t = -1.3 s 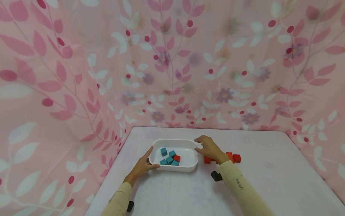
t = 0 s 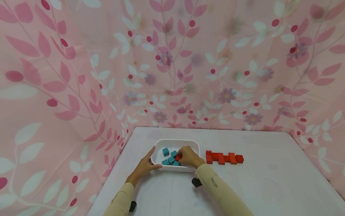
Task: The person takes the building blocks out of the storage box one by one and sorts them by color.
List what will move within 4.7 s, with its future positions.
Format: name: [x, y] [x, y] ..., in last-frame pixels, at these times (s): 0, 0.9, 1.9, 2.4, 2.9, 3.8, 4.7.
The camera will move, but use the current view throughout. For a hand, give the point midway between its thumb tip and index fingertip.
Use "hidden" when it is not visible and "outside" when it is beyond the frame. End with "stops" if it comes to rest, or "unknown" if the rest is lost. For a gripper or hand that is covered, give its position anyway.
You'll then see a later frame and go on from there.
red cube block: [178, 157] [191, 151] [236, 150] [246, 155] [247, 158] stops
right hand: [176, 159] [188, 152] [234, 152] [245, 157] [246, 159] [241, 156] [195, 141]

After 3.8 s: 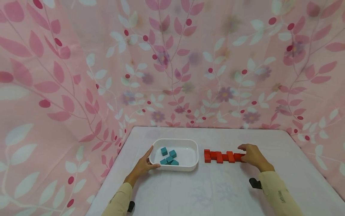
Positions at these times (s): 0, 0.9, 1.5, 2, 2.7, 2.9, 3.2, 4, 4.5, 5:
teal cube block: [173, 154] [173, 154] [173, 154] [173, 154] [176, 152] [178, 151] [184, 148] [205, 154] [208, 166] [208, 174]
right hand: [239, 155] [193, 140] [175, 149] [172, 155] [174, 152] [176, 151] [183, 149] [204, 155] [208, 167] [208, 174]

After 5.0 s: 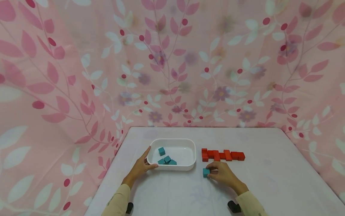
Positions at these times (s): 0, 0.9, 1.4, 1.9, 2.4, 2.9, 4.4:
teal cube block: [172, 163] [172, 163] [172, 163] [172, 163] [172, 163] [171, 163] [181, 157]
right hand: [205, 173] [206, 175] [206, 174] [204, 169] [181, 156] [168, 158] [178, 157]

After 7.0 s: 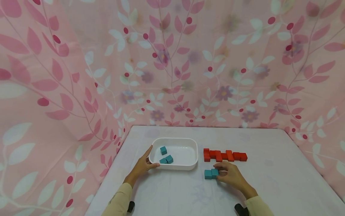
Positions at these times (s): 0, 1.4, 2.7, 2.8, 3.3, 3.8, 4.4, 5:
teal cube block: [169, 159] [169, 159] [169, 159] [169, 159] [169, 159] [170, 159] [173, 156] [184, 153]
right hand: [214, 173] [185, 155] [167, 158] [167, 158] [168, 159] [168, 157] [171, 156] [181, 155]

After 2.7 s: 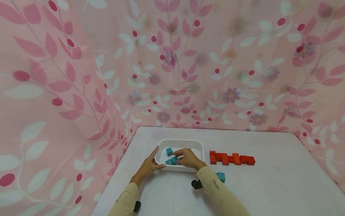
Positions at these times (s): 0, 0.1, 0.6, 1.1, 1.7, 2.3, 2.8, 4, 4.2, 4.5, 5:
teal cube block: [175, 160] [175, 160] [175, 161] [176, 160] [179, 157] [190, 155] [203, 155] [229, 172] [228, 175] stops
right hand: [173, 159] [173, 160] [174, 160] [174, 159] [177, 157] [187, 156] [200, 157] [226, 173] [226, 176] [226, 178] [225, 178]

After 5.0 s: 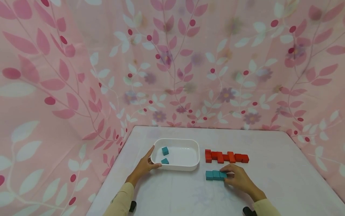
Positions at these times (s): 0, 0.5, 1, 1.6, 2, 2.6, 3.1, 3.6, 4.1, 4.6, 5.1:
right hand: [221, 177] [218, 174] [195, 160] [174, 153] [168, 154] [165, 151] [166, 153] [166, 154] [166, 153] [167, 150] [170, 150]

